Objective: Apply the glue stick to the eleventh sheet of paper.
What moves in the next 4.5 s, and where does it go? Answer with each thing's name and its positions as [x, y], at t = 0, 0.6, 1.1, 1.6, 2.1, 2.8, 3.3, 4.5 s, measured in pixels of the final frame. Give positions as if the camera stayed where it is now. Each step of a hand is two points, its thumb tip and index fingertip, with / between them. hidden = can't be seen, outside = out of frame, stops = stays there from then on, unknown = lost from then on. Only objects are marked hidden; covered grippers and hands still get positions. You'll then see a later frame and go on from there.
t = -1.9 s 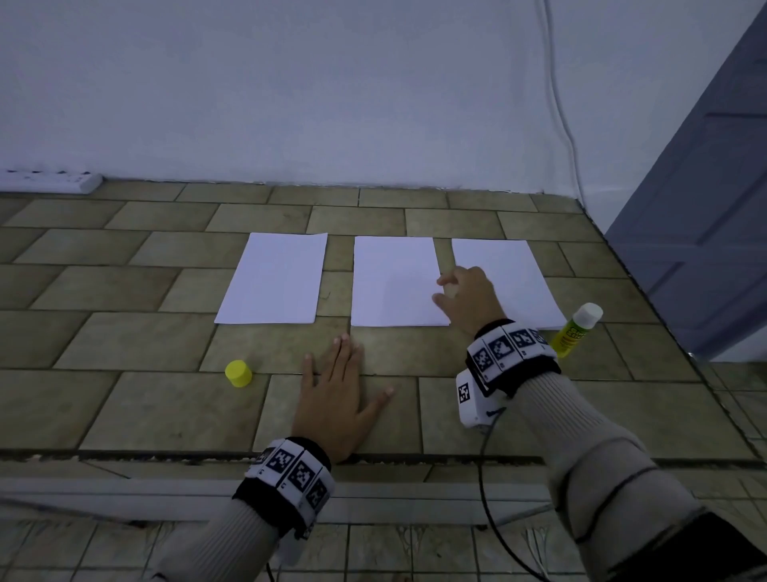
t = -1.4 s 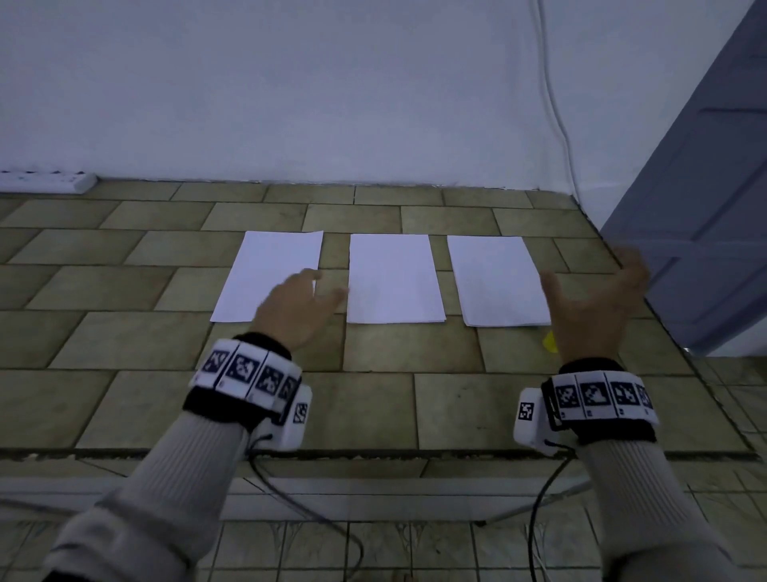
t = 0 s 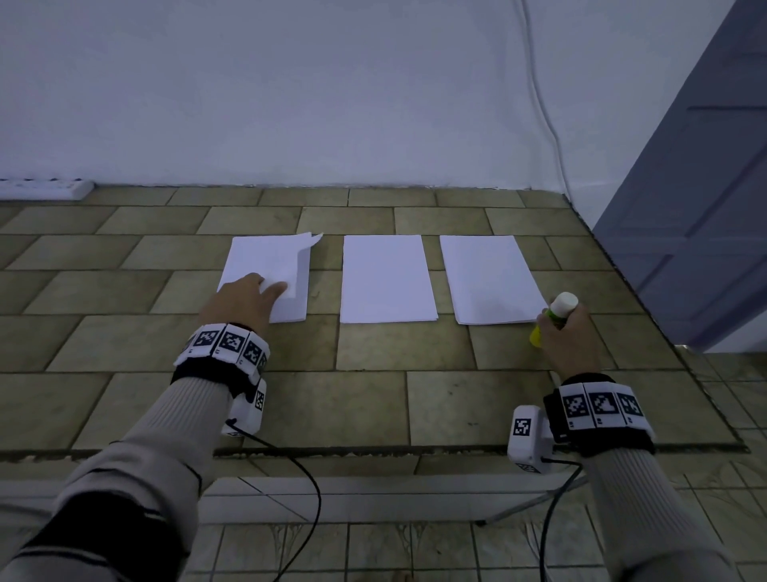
yellow glue stick: [554, 318] [542, 320] [470, 311] [404, 313] [360, 317] [463, 315] [423, 326] [484, 346]
white paper sheet: [268, 274] [421, 365] [424, 382] [412, 391] stops
left hand: [281, 280]/[257, 289] [379, 406]/[388, 361] [375, 391]/[365, 343] [378, 397]/[348, 350] [376, 401]/[347, 351] [376, 402]/[346, 352] [375, 402]/[349, 353] [384, 425]/[347, 351]
right hand: [543, 315]/[558, 306] [531, 325]/[544, 307] [463, 317]/[469, 301] [394, 326]/[408, 305] [353, 330]/[363, 314] [456, 324]/[468, 316] [416, 345]/[428, 334] [475, 352]/[485, 349]

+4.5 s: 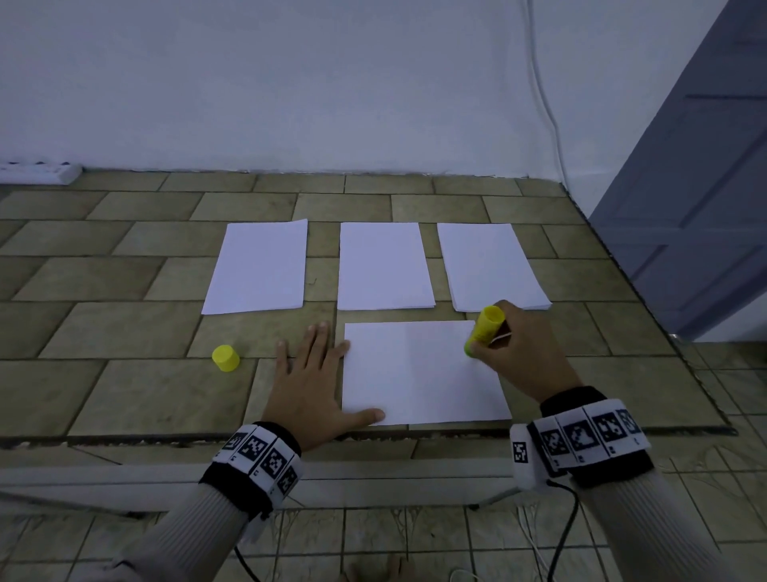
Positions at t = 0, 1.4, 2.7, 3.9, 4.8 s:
yellow glue stick: [484, 330] [517, 374] [365, 305] [425, 302] [495, 361]
right hand: [473, 338]/[483, 335] [504, 390]/[512, 379] [363, 323]/[364, 301] [422, 320]/[420, 305] [484, 372]/[485, 364]

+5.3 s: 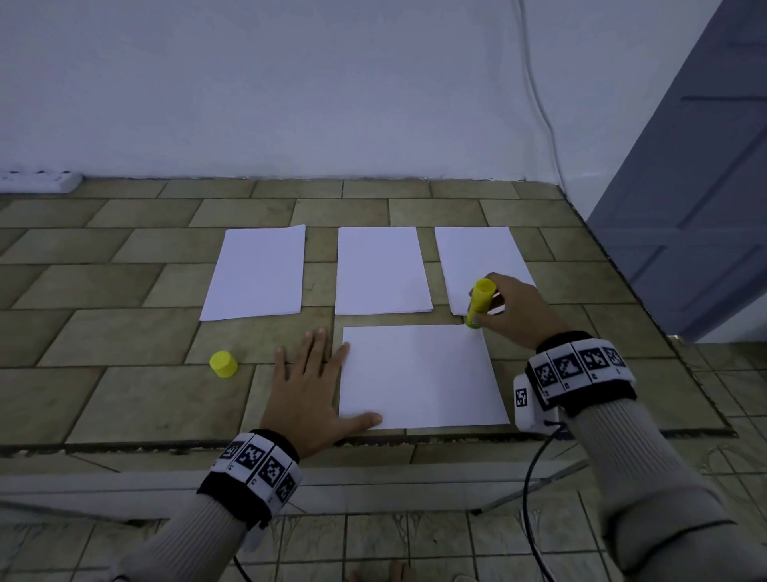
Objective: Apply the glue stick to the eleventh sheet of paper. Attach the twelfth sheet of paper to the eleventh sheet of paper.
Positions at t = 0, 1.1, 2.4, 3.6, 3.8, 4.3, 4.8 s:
yellow glue stick: [479, 302] [563, 308] stops
white paper sheet: [485, 262] [485, 262] [479, 264] [414, 353] [416, 356] [415, 367] [415, 368]
left hand: [379, 414]/[344, 340] [373, 405]/[340, 340] [364, 387]/[334, 333] [349, 361]/[355, 334] [351, 364]/[355, 337] [355, 376]/[353, 350] [355, 377]/[353, 351]
right hand: [472, 319]/[477, 306] [546, 318]/[568, 310] [471, 278]/[490, 270] [479, 361]/[475, 339] [479, 363]/[475, 339] [473, 378]/[470, 352] [475, 382]/[471, 354]

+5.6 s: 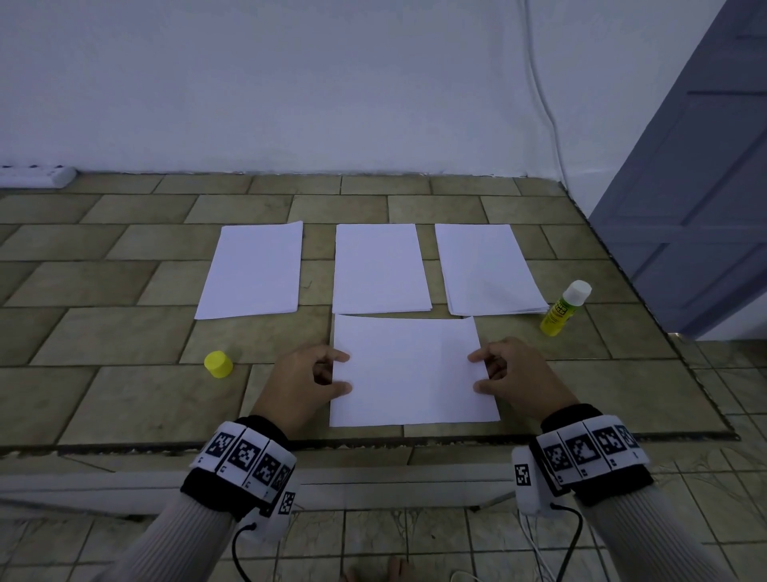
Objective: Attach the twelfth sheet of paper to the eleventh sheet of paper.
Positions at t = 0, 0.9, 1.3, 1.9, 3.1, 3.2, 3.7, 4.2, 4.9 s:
white paper sheet: [411, 370] [418, 378] [410, 379] [414, 377] [415, 386] [416, 384] [395, 239] [376, 266] [375, 267]
left hand: [351, 383]/[348, 355] [367, 377]/[349, 348] [373, 372]/[350, 336] [370, 370]/[347, 348] [387, 397]/[350, 332] [387, 395]/[349, 331] [384, 388]/[343, 327] [385, 387]/[347, 328] [384, 386]/[351, 331]
right hand: [472, 383]/[469, 355] [360, 381]/[370, 337] [442, 361]/[449, 326] [369, 384]/[374, 346] [472, 333]/[465, 326] [478, 325]/[467, 326] [471, 256]/[466, 236] [417, 289]/[423, 272] [411, 297]/[420, 280]

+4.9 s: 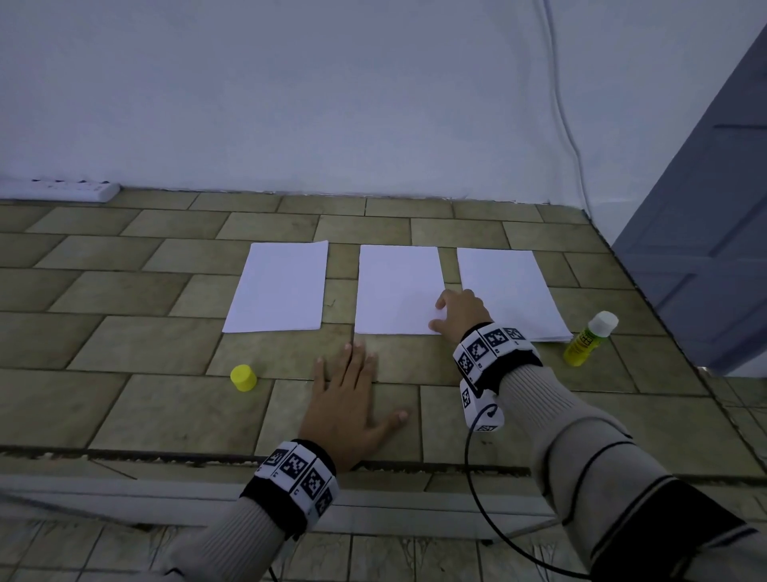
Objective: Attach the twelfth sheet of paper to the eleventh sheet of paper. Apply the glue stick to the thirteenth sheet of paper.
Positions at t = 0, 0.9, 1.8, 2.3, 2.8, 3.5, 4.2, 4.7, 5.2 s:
yellow glue stick: [590, 338] [590, 337] [564, 327] [499, 350] [437, 341] [376, 332] [516, 333] [391, 365] [452, 368]
white paper sheet: [279, 286] [281, 280] [422, 321] [449, 410] [442, 441] stops
left hand: [405, 409]/[372, 351] [317, 307]/[276, 297] [393, 364]/[401, 323] [383, 441]/[414, 391] [398, 410]/[371, 359] [394, 412]/[367, 354] [395, 419]/[366, 353] [402, 430]/[365, 352] [402, 430]/[365, 353]
right hand: [432, 319]/[442, 303] [574, 329]/[605, 324] [555, 330]/[574, 313] [492, 351]/[492, 333] [430, 347]/[442, 320] [370, 344]/[379, 331] [506, 339]/[520, 332] [381, 381]/[393, 372] [444, 379]/[455, 376]

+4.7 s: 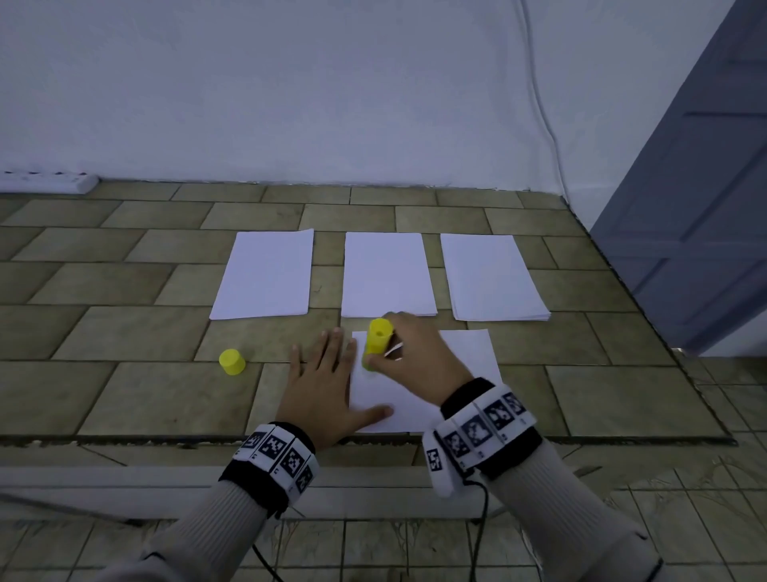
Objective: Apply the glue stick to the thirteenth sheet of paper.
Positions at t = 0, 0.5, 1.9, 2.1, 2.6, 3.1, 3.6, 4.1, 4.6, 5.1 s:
yellow glue stick: [376, 342] [435, 343] [464, 385] [512, 383] [419, 376] [371, 359] [408, 329] [431, 384] [426, 313] [504, 379]
left hand: [389, 406]/[352, 335] [389, 405]/[352, 335] [361, 374]/[350, 345] [360, 371]/[348, 350] [361, 370]/[353, 341] [353, 367]/[351, 355] [377, 383]/[358, 337] [389, 403]/[356, 337] stops
right hand: [367, 359]/[379, 350] [428, 355]/[438, 352] [453, 401]/[454, 390] [501, 400]/[502, 389] [410, 391]/[408, 374] [368, 374]/[372, 363] [407, 343]/[409, 335] [425, 398]/[422, 384] [425, 328]/[429, 318] [496, 389]/[492, 381]

